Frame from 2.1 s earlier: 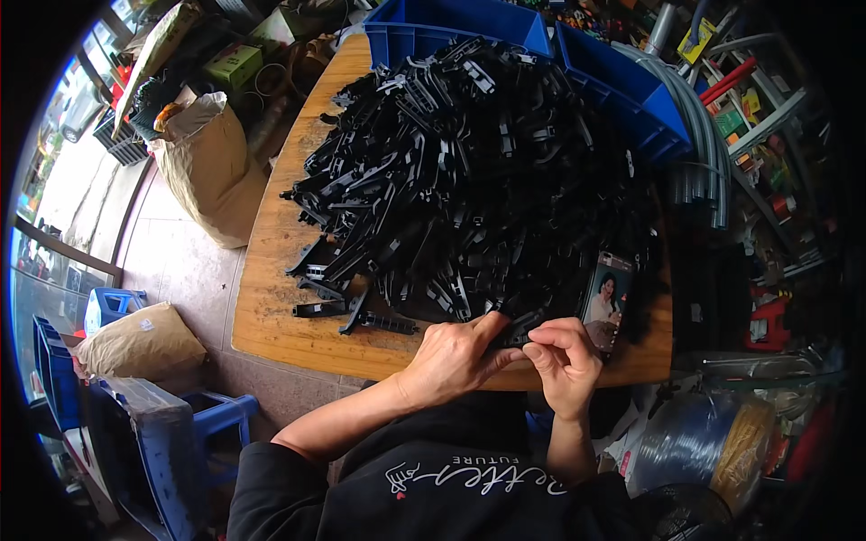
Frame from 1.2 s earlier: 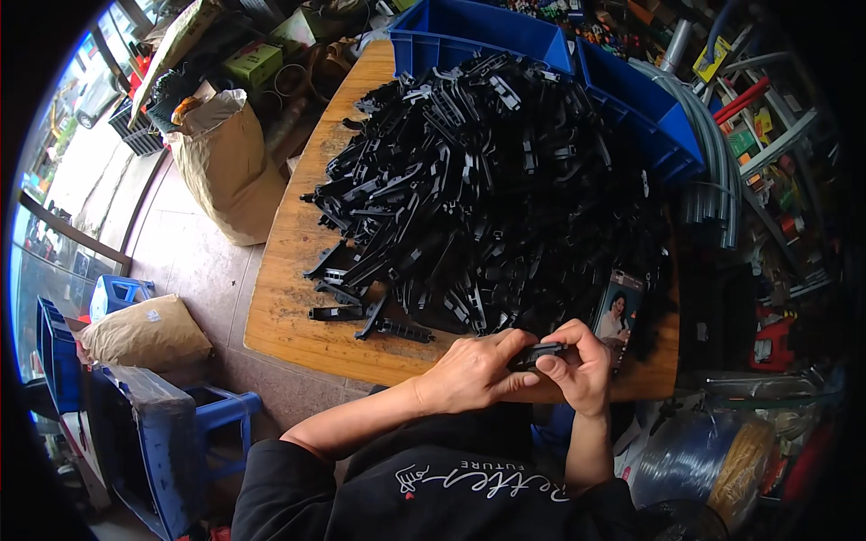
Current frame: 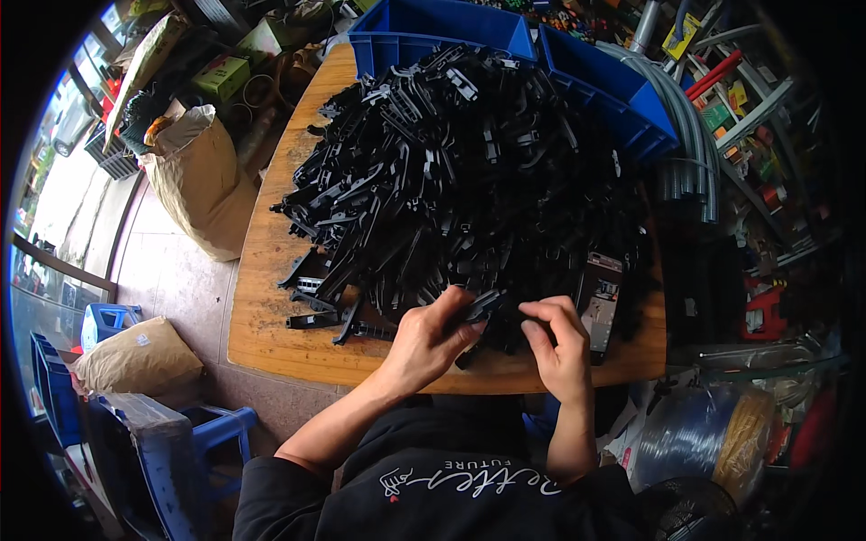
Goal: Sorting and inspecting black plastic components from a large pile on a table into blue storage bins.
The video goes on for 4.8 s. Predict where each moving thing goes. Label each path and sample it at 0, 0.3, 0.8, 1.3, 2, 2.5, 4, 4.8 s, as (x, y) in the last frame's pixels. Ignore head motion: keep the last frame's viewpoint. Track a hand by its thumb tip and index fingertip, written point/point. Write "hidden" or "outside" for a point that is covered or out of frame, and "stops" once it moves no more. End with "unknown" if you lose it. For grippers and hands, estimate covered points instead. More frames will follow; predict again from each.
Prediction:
black plastic component: (480, 307) (502, 326) (508, 329) (515, 342) hidden hidden hidden hidden
black plastic component: hidden hidden hidden hidden hidden (470, 309) (497, 334) (510, 350)
small black plastic clip: hidden hidden hidden hidden hidden (532, 333) (501, 346) hidden
left hand: (477, 325)/(470, 304) (498, 353)/(490, 324) (502, 357)/(486, 332) (509, 371)/(497, 347) (329, 290)/(328, 253) (467, 326)/(479, 302) (502, 372)/(486, 327) (504, 377)/(497, 340)
right hand: (528, 323)/(532, 310) (510, 348)/(520, 326) (510, 345)/(522, 300) (512, 358)/(524, 322) (574, 257)/(583, 247) (538, 331)/(545, 304) (500, 353)/(509, 333) (504, 369)/(521, 328)

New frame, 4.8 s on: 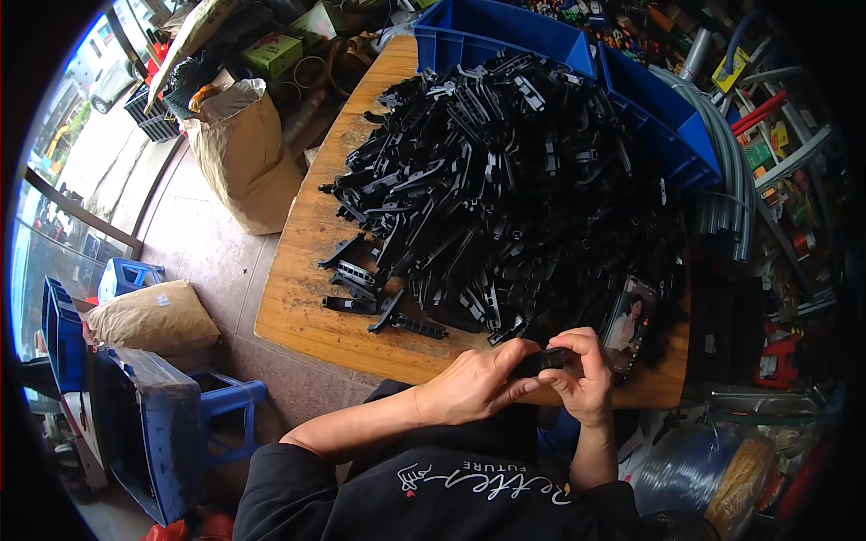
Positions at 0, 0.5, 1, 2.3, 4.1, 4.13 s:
black plastic component: (543, 360) (535, 362) (721, 129) hidden hidden hidden
left hand: (533, 386)/(532, 349) (516, 381)/(522, 352) (473, 272)/(461, 254) (536, 348)/(529, 310) (404, 228)/(401, 186) (410, 233)/(408, 197)
right hand: (535, 378)/(557, 340) (524, 379)/(544, 345) (724, 138)/(742, 125) (538, 339)/(551, 324) (549, 360)/(540, 346) (545, 360)/(537, 346)

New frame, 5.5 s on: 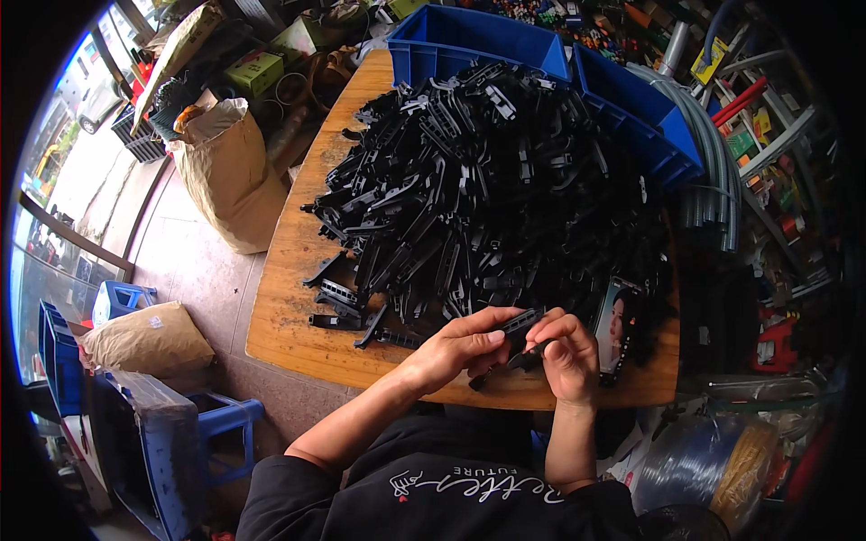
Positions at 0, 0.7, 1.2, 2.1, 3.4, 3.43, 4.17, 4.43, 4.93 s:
black plastic component: (516, 325) (520, 333) (525, 351) (524, 352) hidden hidden hidden hidden hidden
black plastic component: hidden hidden hidden hidden (465, 322) (467, 325) (505, 337) (508, 338) (507, 327)
left hand: (507, 332)/(523, 312) (522, 356)/(515, 322) (522, 375)/(507, 350) (513, 371)/(508, 343) (464, 329)/(458, 311) (468, 332)/(462, 315) (501, 364)/(505, 322) (512, 359)/(505, 324) (499, 351)/(494, 325)
right hand: (552, 349)/(539, 339) (528, 344)/(534, 331) (523, 369)/(533, 332) (512, 377)/(525, 339) (482, 389)/(483, 362) (485, 388)/(487, 361) (518, 361)/(521, 347) (514, 352)/(526, 330) (505, 343)/(518, 304)

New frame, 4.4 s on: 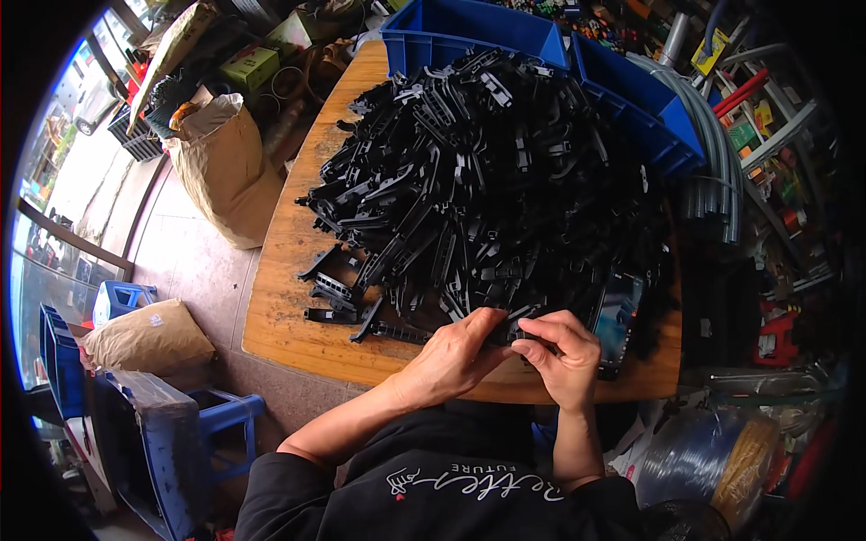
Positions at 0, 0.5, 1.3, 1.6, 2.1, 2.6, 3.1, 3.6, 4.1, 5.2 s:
black plastic component: (506, 331) (505, 320) (705, 91) hidden hidden hidden hidden hidden hidden hidden
black plastic component: hidden hidden hidden (355, 239) (476, 268) (479, 272) (482, 289) (484, 291) (505, 318) (651, 174)
small black plastic clip: hidden hidden hidden hidden hidden hidden (533, 325) (509, 319) (518, 322) hidden
left hand: (511, 353)/(503, 317) (498, 345)/(492, 318) (400, 261)/(393, 231) (354, 242)/(341, 194) (458, 281)/(475, 269) (477, 296)/(485, 290) (481, 315)/(493, 291) (481, 316)/(488, 289) (509, 340)/(490, 317) (433, 274)/(419, 237)
right hand: (513, 345)/(524, 323) (503, 337)/(517, 296) (709, 104)/(720, 87) (553, 316)/(543, 308) (528, 331)/(529, 314) (526, 333)/(526, 324) (531, 322)/(532, 315) (523, 329)/(527, 309) (511, 337)/(522, 307) (654, 185)/(665, 173)

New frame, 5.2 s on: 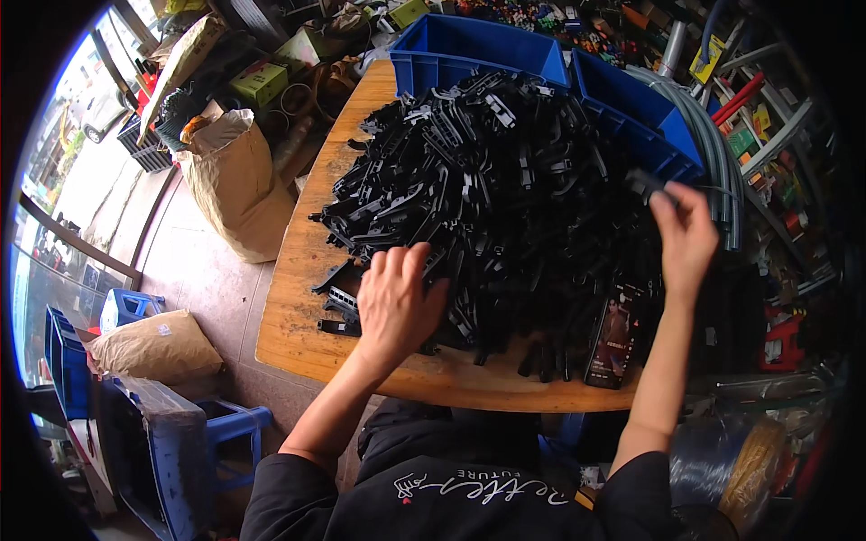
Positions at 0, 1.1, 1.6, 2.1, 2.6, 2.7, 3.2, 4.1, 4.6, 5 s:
black plastic component: hidden (493, 294) (511, 314) (517, 328) (521, 331) (522, 327) (669, 116) hidden hidden hidden
black plastic component: hidden hidden hidden hidden hidden hidden hidden (472, 274) (512, 303) (517, 316)
small black plastic clip: hidden hidden hidden hidden hidden hidden hidden (528, 282) (522, 320) (524, 324)
left hand: (442, 287)/(429, 252) (477, 319)/(497, 300) (517, 341)/(502, 314) (514, 352)/(501, 324) (518, 357)/(508, 326) (511, 357)/(504, 327) (439, 195)/(423, 161) (451, 281)/(466, 262) (501, 333)/(516, 311) (520, 343)/(497, 323)
right hand: (653, 197)/(663, 184) (541, 314)/(542, 304) (524, 330)/(528, 314) (516, 345)/(528, 306) (519, 343)/(533, 317) (516, 345)/(530, 314) (662, 113)/(676, 101) (528, 287)/(536, 273) (532, 324)/(541, 302) (521, 333)/(533, 317)

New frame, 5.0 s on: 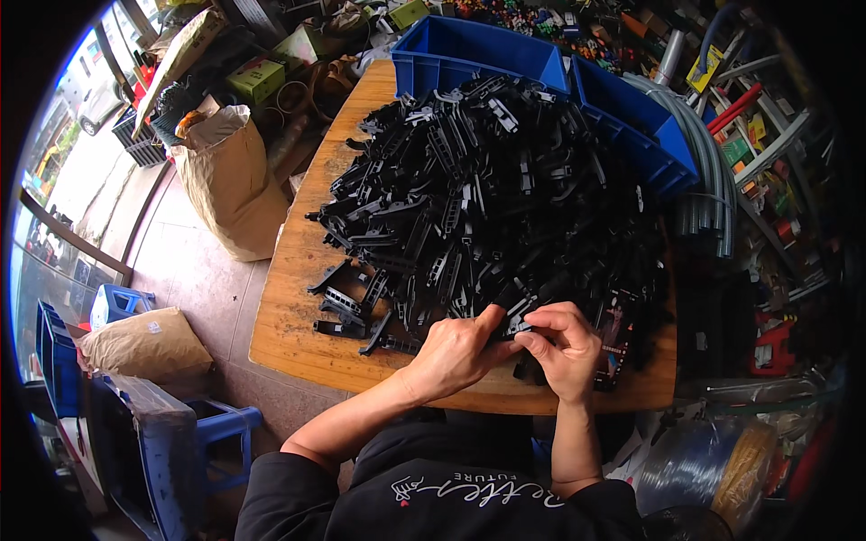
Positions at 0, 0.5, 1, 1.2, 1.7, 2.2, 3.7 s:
black plastic component: (514, 319) (522, 331) (525, 322) (630, 181) hidden hidden hidden
black plastic component: hidden hidden hidden hidden (402, 245) (471, 279) (565, 221)
left hand: (517, 346)/(494, 326) (525, 357)/(496, 345) (518, 348)/(509, 315) (458, 293)/(447, 267) (407, 256)/(396, 243) (468, 304)/(466, 282) (462, 278)/(453, 216)
right hand: (518, 336)/(530, 320) (525, 341)/(532, 315) (515, 334)/(524, 308) (629, 187)/(642, 171) (529, 338)/(529, 316) (544, 318)/(559, 304) (589, 219)/(600, 204)

